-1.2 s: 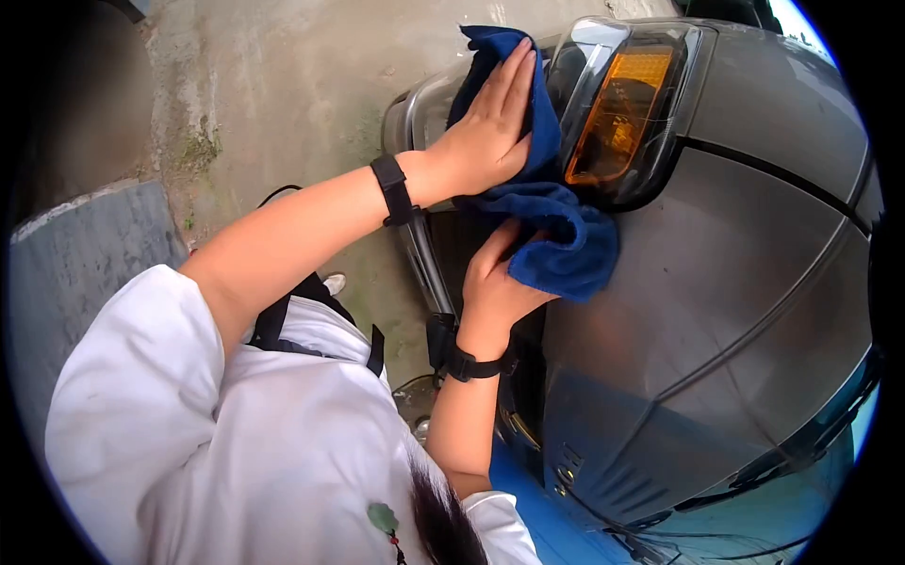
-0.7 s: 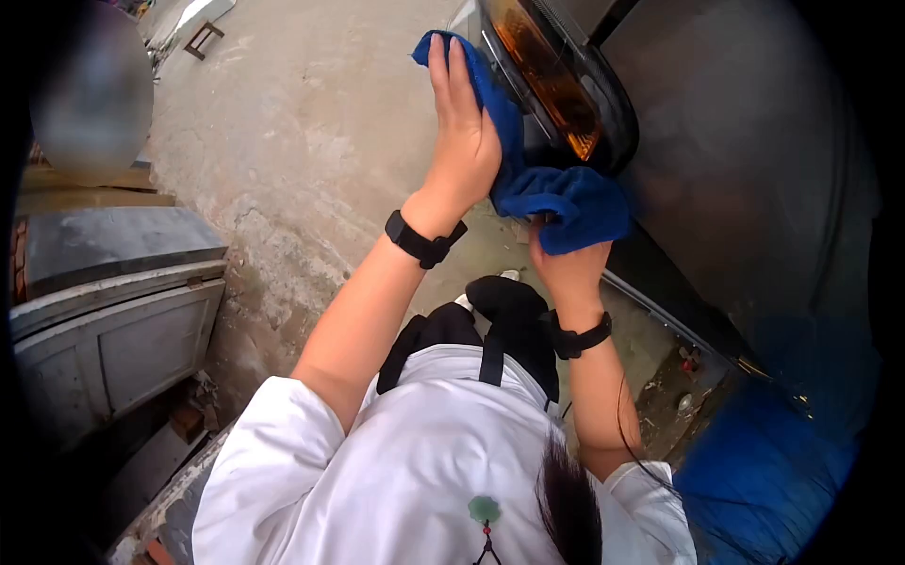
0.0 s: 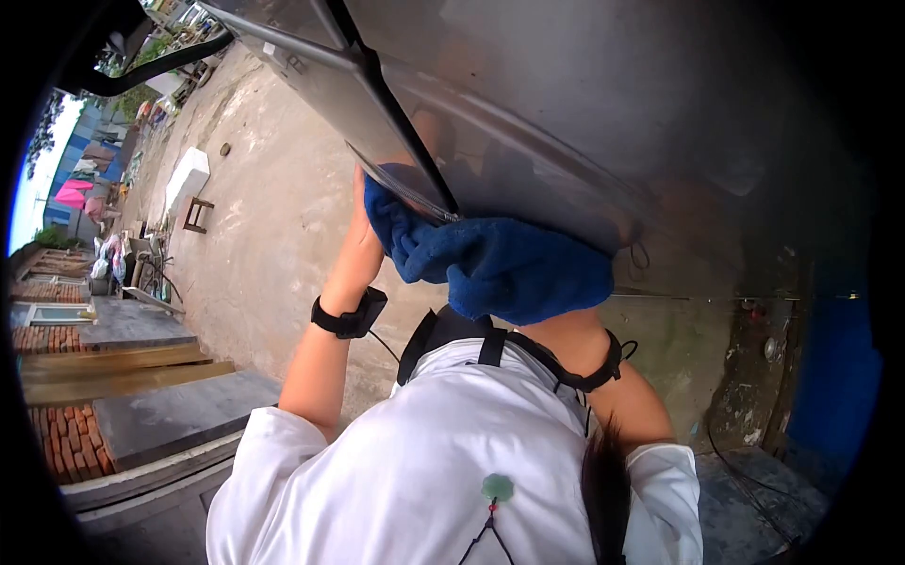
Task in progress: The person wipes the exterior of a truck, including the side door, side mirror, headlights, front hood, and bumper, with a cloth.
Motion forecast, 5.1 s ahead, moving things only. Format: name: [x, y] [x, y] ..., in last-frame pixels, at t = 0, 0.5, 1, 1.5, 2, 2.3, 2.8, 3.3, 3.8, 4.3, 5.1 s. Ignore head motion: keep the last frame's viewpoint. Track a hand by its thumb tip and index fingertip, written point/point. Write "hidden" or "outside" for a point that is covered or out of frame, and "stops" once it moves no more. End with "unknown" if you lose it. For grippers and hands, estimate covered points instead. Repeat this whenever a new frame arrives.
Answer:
blue cleaning cloth: [488, 261] [414, 199] [377, 197] [372, 190] [314, 301] [282, 205] [213, 113] [233, 73] [241, 49] [232, 35] [235, 24]
left hand: [382, 206]/[379, 173] [353, 131]/[307, 65] [366, 145]/[325, 92] [362, 199]/[358, 163] [311, 249]/[317, 248] [267, 174]/[276, 183] [200, 110]/[205, 111] [222, 69]/[225, 70] [228, 46]/[229, 49] [221, 40]/[222, 42] [225, 30]/[226, 32]
right hand: [462, 270]/[474, 267] [400, 219]/[408, 198] [372, 214]/[383, 194] [363, 221]/[372, 201] [333, 317]/[344, 317] [292, 231]/[300, 231] [226, 105]/[232, 106] [242, 64]/[249, 62] [256, 42]/[258, 42] [244, 23]/[244, 24] [240, 15]/[241, 17]

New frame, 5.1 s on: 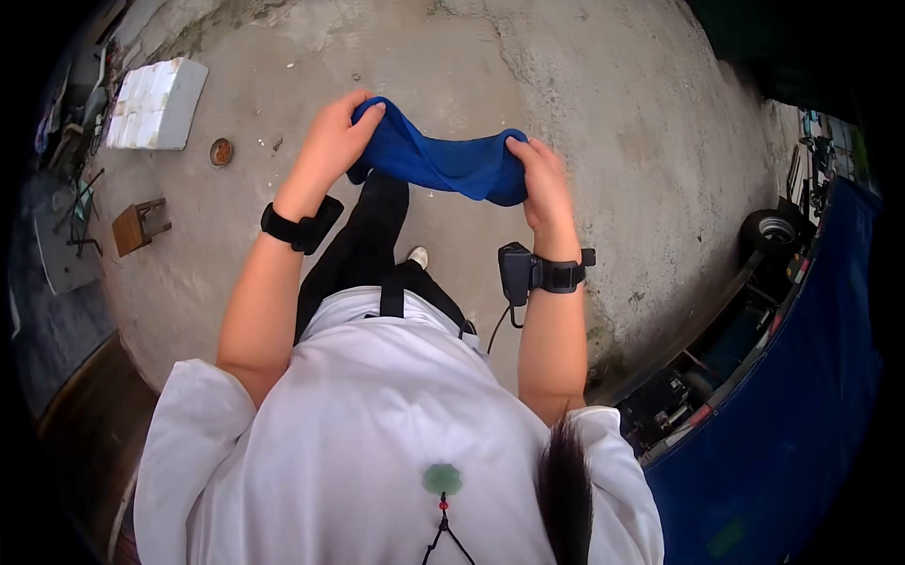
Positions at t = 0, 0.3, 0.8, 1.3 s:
blue cleaning cloth: [441, 160] [438, 2] outside hidden
left hand: [382, 105]/[380, 105] outside outside unknown
right hand: [512, 137]/[503, 140] [491, 3]/outside outside unknown

